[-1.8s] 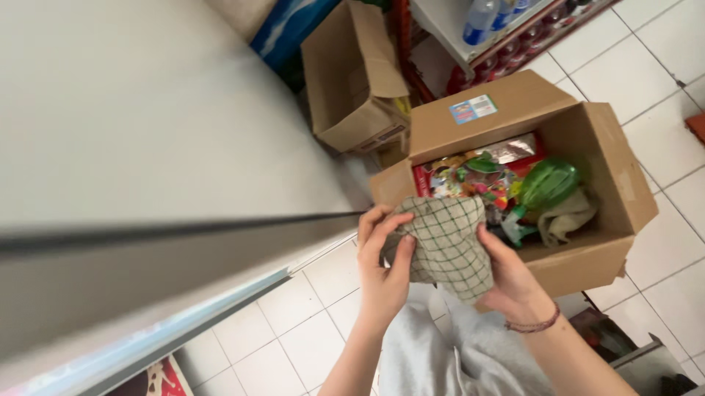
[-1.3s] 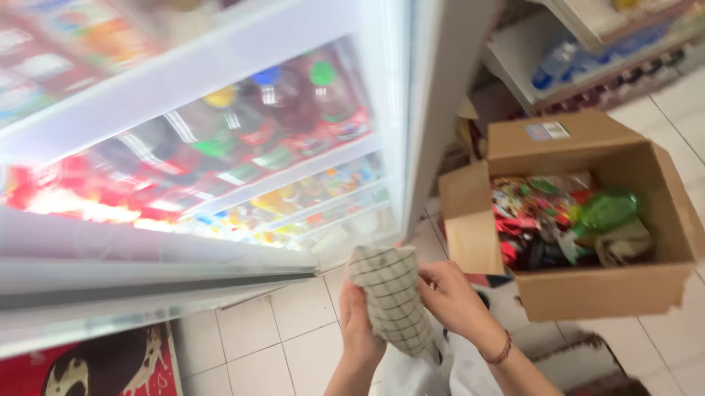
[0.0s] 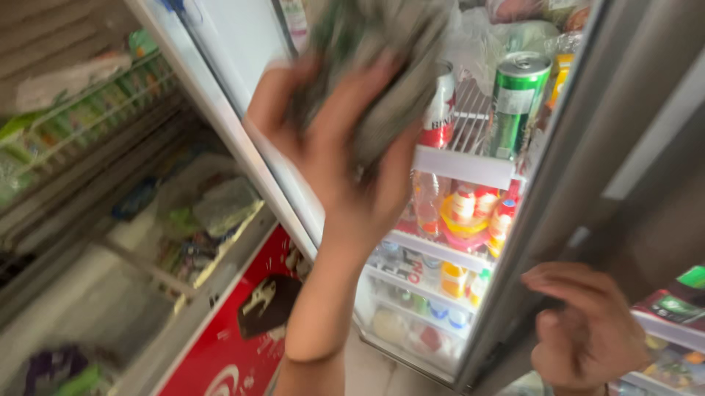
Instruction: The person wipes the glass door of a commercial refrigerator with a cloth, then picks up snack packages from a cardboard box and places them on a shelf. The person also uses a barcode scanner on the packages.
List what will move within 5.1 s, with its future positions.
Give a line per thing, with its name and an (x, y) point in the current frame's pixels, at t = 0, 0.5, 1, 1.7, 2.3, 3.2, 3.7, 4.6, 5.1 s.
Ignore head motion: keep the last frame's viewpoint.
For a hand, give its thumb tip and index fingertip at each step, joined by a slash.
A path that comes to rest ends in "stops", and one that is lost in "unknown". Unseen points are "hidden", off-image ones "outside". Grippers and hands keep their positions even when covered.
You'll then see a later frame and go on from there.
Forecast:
green checkered cloth: (374, 66) (417, 165) (403, 128) (267, 28) (368, 130) (375, 78) (437, 185) (480, 220) (414, 123)
left hand: (416, 130)/(380, 93) (420, 172)/(446, 176) (427, 147)/(448, 125) (297, 62)/(288, 14) (379, 156)/(379, 141) (382, 107)/(383, 92) (437, 204)/(448, 192) (488, 250)/(509, 237) (425, 167)/(432, 153)
right hand: (553, 299)/(553, 277) (554, 246)/(556, 238) (526, 212)/(530, 204) (493, 187)/(498, 172) (464, 180)/(475, 178) (476, 213)/(482, 207) (508, 245)/(509, 240) (508, 272)/(513, 261) (487, 261)/(491, 252)

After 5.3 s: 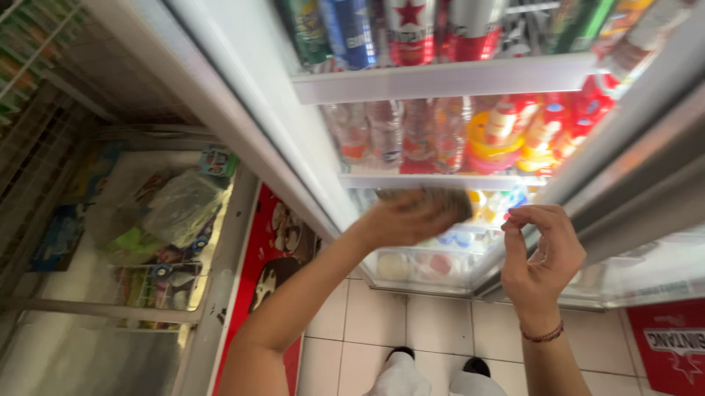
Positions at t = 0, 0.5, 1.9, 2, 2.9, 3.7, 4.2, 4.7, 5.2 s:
green checkered cloth: (430, 206) (331, 171) (377, 225) (356, 205) (563, 109) (318, 54) (378, 194) (340, 137) (359, 230)
left hand: (438, 220)/(462, 212) (360, 189)/(356, 180) (398, 238)/(420, 227) (382, 218)/(390, 209) (586, 141)/(623, 105) (335, 81)/(347, 69) (391, 210)/(398, 199) (353, 166)/(359, 149) (366, 245)/(374, 241)
right hand: (511, 223)/(513, 214) (438, 208)/(437, 200) (460, 258)/(457, 252) (451, 257)/(449, 248) (527, 252)/(529, 242) (440, 204)/(438, 194) (419, 201)/(417, 190) (415, 207)/(411, 199) (430, 227)/(429, 219)

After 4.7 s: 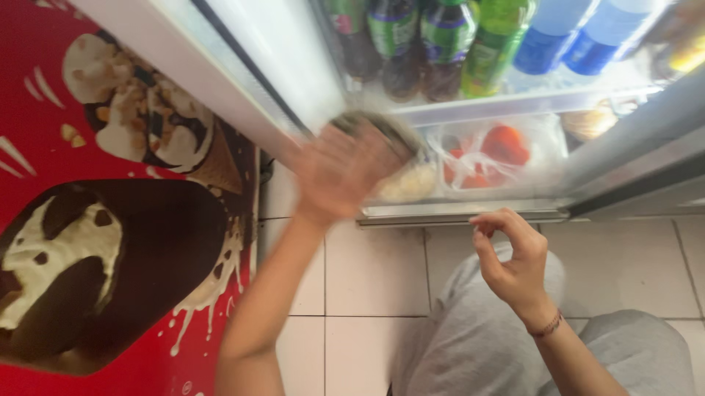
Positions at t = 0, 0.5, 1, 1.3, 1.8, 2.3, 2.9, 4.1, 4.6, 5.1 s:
green checkered cloth: (372, 143) (389, 232) (482, 185) (454, 218) (473, 217) (439, 202) (440, 331) outside outside outside
left hand: (392, 180)/(399, 158) (400, 250)/(410, 244) (511, 203)/(540, 197) (466, 244)/(481, 231) (512, 236)/(533, 226) (502, 225)/(519, 218) (451, 368)/(486, 364) outside outside outside
right hand: (479, 229)/(475, 219) (497, 249)/(496, 239) (530, 255)/(531, 246) (545, 268)/(543, 261) (544, 282)/(544, 273) (532, 281)/(531, 274) (551, 385)/(555, 371) outside outside outside

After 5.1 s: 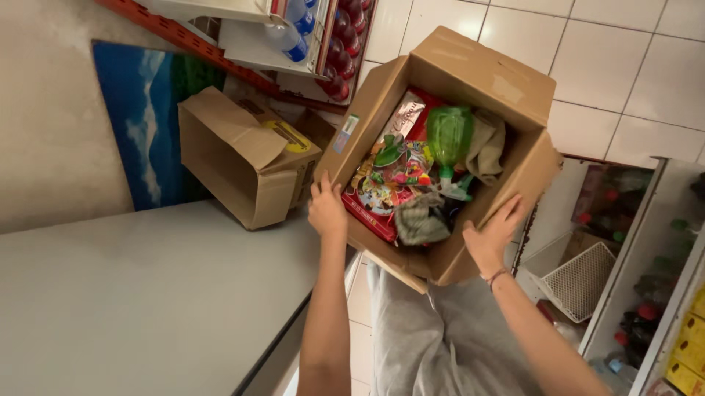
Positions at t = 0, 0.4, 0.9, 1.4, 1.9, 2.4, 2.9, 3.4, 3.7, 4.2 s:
large open cardboard box: (432, 165) (431, 160) (429, 149) (430, 129) (435, 123) (438, 113) stops
yellow jelly snack bag: (399, 163) (399, 163) (399, 163) (399, 163) (413, 133) (427, 155) (427, 177) (428, 212) (452, 233) (455, 254)
plain olive cloth: (486, 146) (486, 146) (486, 146) (486, 146) (486, 146) (486, 146) (486, 146) (486, 146) (486, 146) (494, 84)
left hand: (338, 185)/(325, 171) (335, 179)/(328, 171) (339, 158)/(333, 150) (339, 158)/(330, 150) (354, 144)/(350, 118) (414, 143)/(427, 111) (425, 151)/(434, 149) (436, 156)/(448, 170) (459, 152)/(475, 160) (486, 97)/(504, 87)
right hand: (467, 219)/(522, 192) (472, 219)/(502, 186) (474, 197)/(505, 158) (470, 156)/(509, 111) (422, 133)/(424, 124) (424, 132)/(430, 129) (449, 169)/(466, 157) (463, 218)/(468, 192) (478, 235)/(489, 224) (504, 261)/(500, 243)

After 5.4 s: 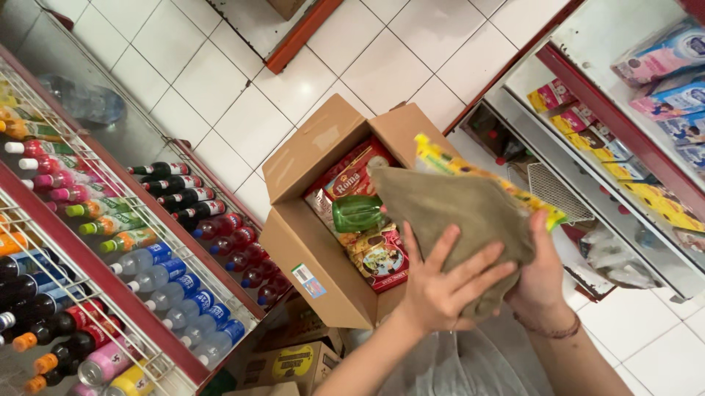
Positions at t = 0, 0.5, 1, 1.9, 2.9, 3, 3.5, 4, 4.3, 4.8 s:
green checkered cloth: hidden hidden hidden hidden (441, 239) (449, 234) (429, 240) (444, 270) (342, 241) (353, 308)
yellow jelly snack bag: (490, 187) (454, 240) (431, 252) (452, 195) (593, 247) (565, 247) (478, 281) (431, 232) (438, 250) (386, 294)
plain olive cloth: (452, 225) (394, 197) (400, 204) (435, 247) (372, 261) stops
left hand: (491, 302)/(499, 263) (362, 214)/(417, 211) (384, 255)/(410, 207) (459, 317)/(461, 286) (440, 243)/(437, 233) (440, 253)/(436, 238) (462, 276)/(455, 242) (478, 319)/(485, 306) (336, 266)/(309, 241) (386, 342)/(320, 324)
right hand: (544, 213)/(498, 201) (495, 233)/(482, 186) (460, 234)/(451, 205) (519, 195)/(474, 171) (625, 262)/(620, 241) (586, 256)/(581, 235) (518, 276)/(460, 239) (491, 230)/(446, 229) (510, 224)/(458, 220) (422, 276)/(416, 216)

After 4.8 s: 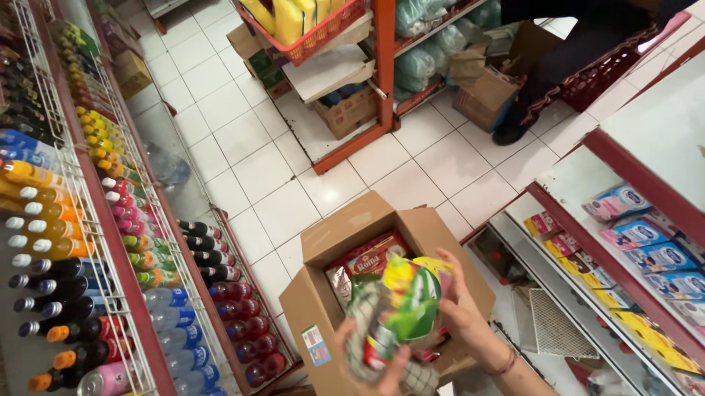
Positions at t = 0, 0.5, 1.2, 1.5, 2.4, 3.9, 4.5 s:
green checkered cloth: (369, 335) (434, 333) (438, 320) (422, 309) (436, 335) stops
yellow jelly snack bag: (408, 308) (421, 287) (437, 283) (500, 288) (572, 322) (598, 298) (629, 314)
black barcode scanner: hidden hidden hidden hidden (435, 292) (559, 395) (570, 378)
left hand: (403, 343)/(352, 314) (457, 376)/(475, 364) (446, 354)/(459, 330) (420, 336)/(439, 316) (433, 283)/(438, 276) outside/(567, 389) outside/(591, 368)
right hand: (438, 304)/(439, 258) (474, 287)/(441, 287) (480, 298)/(457, 285) (548, 298)/(517, 279) (573, 341)/(583, 323) (625, 324)/(613, 298) (637, 337)/(657, 314)

